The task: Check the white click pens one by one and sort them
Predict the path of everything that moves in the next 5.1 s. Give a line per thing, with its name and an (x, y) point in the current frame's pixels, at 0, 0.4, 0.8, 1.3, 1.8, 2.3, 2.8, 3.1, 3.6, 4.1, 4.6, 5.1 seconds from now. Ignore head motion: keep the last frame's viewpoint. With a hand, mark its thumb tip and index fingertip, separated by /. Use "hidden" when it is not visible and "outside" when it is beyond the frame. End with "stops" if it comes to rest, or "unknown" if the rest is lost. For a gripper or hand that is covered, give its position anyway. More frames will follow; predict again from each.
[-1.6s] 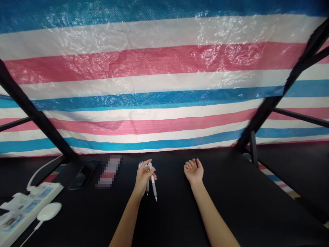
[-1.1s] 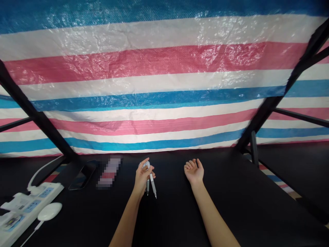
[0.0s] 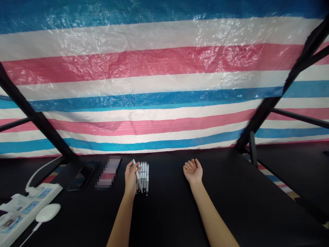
white click pen: (138, 176) (132, 177) (136, 177) (141, 178) (158, 177) stops
white click pen: hidden (138, 178) (138, 178) (143, 178) (161, 176) stops
white click pen: (141, 176) (141, 176) (141, 176) (146, 176) (163, 175) stops
white click pen: (143, 177) (143, 177) (143, 177) (148, 176) (165, 175) stops
white click pen: (145, 177) (145, 177) (145, 177) (150, 177) (167, 175) stops
white click pen: (148, 178) (148, 178) (148, 178) (153, 178) (171, 177) stops
left hand: (137, 162)/(135, 161) (130, 166)/(130, 162) (136, 169)/(133, 162) (141, 171)/(140, 168) (159, 174)/(157, 171) stops
right hand: (194, 158)/(194, 161) (194, 158)/(194, 161) (194, 158)/(194, 162) (194, 158)/(194, 162) (190, 157)/(190, 161) (177, 158)/(176, 164) (180, 157)/(178, 162) stops

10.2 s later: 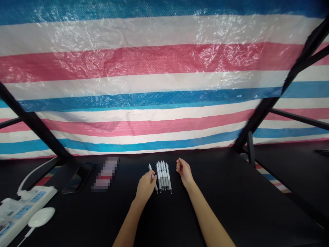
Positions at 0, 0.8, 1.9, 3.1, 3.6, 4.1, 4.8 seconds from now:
white click pen: (154, 178) (152, 174) (166, 168) (165, 167) (169, 169) (163, 169) (161, 166)
white click pen: (159, 177) (159, 177) (159, 177) (159, 177) (168, 180) (171, 183) (171, 183)
white click pen: (161, 176) (161, 176) (161, 176) (161, 176) (171, 178) (174, 180) (174, 180)
white click pen: (163, 176) (163, 176) (163, 176) (163, 176) (173, 177) (177, 180) (177, 180)
white click pen: (166, 176) (166, 176) (166, 176) (166, 176) (175, 177) (179, 181) (179, 181)
white click pen: (169, 178) (169, 178) (169, 178) (169, 178) (177, 179) (183, 185) (183, 185)
left hand: (155, 176)/(157, 176) (152, 170)/(153, 168) (157, 173)/(159, 169) (153, 167)/(156, 169) (158, 168)/(163, 172) (150, 164)/(150, 179) (151, 168)/(149, 165)
right hand: (179, 157)/(177, 162) (170, 161)/(169, 168) (176, 160)/(172, 157) (175, 158)/(173, 163) (177, 160)/(174, 164) (169, 169)/(168, 165) (167, 167)/(166, 165)

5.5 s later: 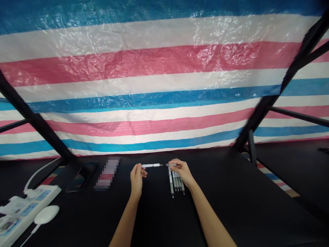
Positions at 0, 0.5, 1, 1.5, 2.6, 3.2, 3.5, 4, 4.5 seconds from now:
white click pen: (156, 165) (146, 166) (150, 167) (154, 167) (161, 166) (160, 166) (160, 166) (158, 168) (152, 168)
left hand: (141, 163)/(144, 169) (133, 164)/(134, 167) (137, 163)/(138, 167) (140, 163)/(142, 168) (148, 163)/(149, 171) (147, 163)/(147, 171) (148, 163)/(148, 171) (143, 162)/(146, 169) (146, 162)/(146, 163)
right hand: (169, 166)/(168, 164) (172, 165)/(171, 161) (171, 165)/(171, 161) (168, 167)/(169, 163) (167, 166)/(168, 164) (167, 167)/(167, 161) (167, 166)/(167, 167) (164, 165)/(166, 176) (159, 169)/(162, 183)

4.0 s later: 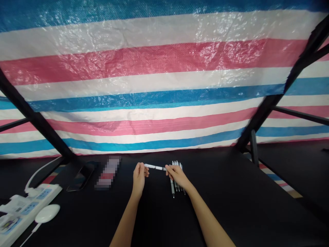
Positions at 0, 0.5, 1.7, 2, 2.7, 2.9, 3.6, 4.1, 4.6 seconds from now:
white click pen: (158, 168) (152, 168) (149, 170) (149, 171) (150, 170) (150, 169) (153, 167) (152, 169) (148, 173)
left hand: (143, 162)/(146, 169) (147, 162)/(147, 162) (149, 165)/(147, 160) (150, 165)/(148, 160) (151, 165)/(144, 158) (151, 165)/(145, 161) (156, 167)/(155, 164) (153, 168)/(153, 164) (149, 172)/(149, 171)
right hand: (165, 165)/(167, 176) (160, 168)/(163, 183) (154, 177)/(157, 174) (155, 177)/(156, 172) (157, 176)/(156, 176) (156, 175)/(156, 176) (153, 174)/(153, 177) (152, 175)/(151, 182) (168, 170)/(168, 169)

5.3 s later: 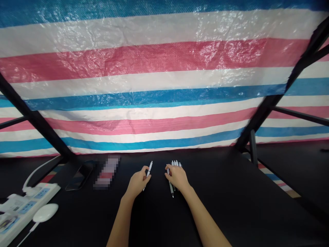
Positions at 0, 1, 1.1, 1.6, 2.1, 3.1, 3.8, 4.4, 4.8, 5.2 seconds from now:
white click pen: (148, 175) (145, 174) (145, 174) (145, 163) stops
white click pen: (170, 181) (174, 170) (173, 170) (172, 178) (166, 167) (162, 167) (165, 166) (162, 166) (165, 164) (164, 164)
left hand: (149, 175)/(150, 171) (144, 172)/(147, 169) (145, 172)/(147, 169) (156, 171)/(160, 168) (150, 167)/(153, 166) (147, 165)/(147, 174) (152, 169)/(152, 169) (148, 166)/(147, 174) (149, 167)/(151, 166) (147, 166)/(149, 167)
right hand: (167, 173)/(165, 171) (172, 162)/(169, 158) (171, 162)/(169, 159) (165, 171)/(161, 171) (174, 165)/(171, 168) (170, 164)/(167, 168) (172, 161)/(176, 171) (168, 164)/(164, 164) (173, 161)/(170, 162) (173, 160)/(170, 163)

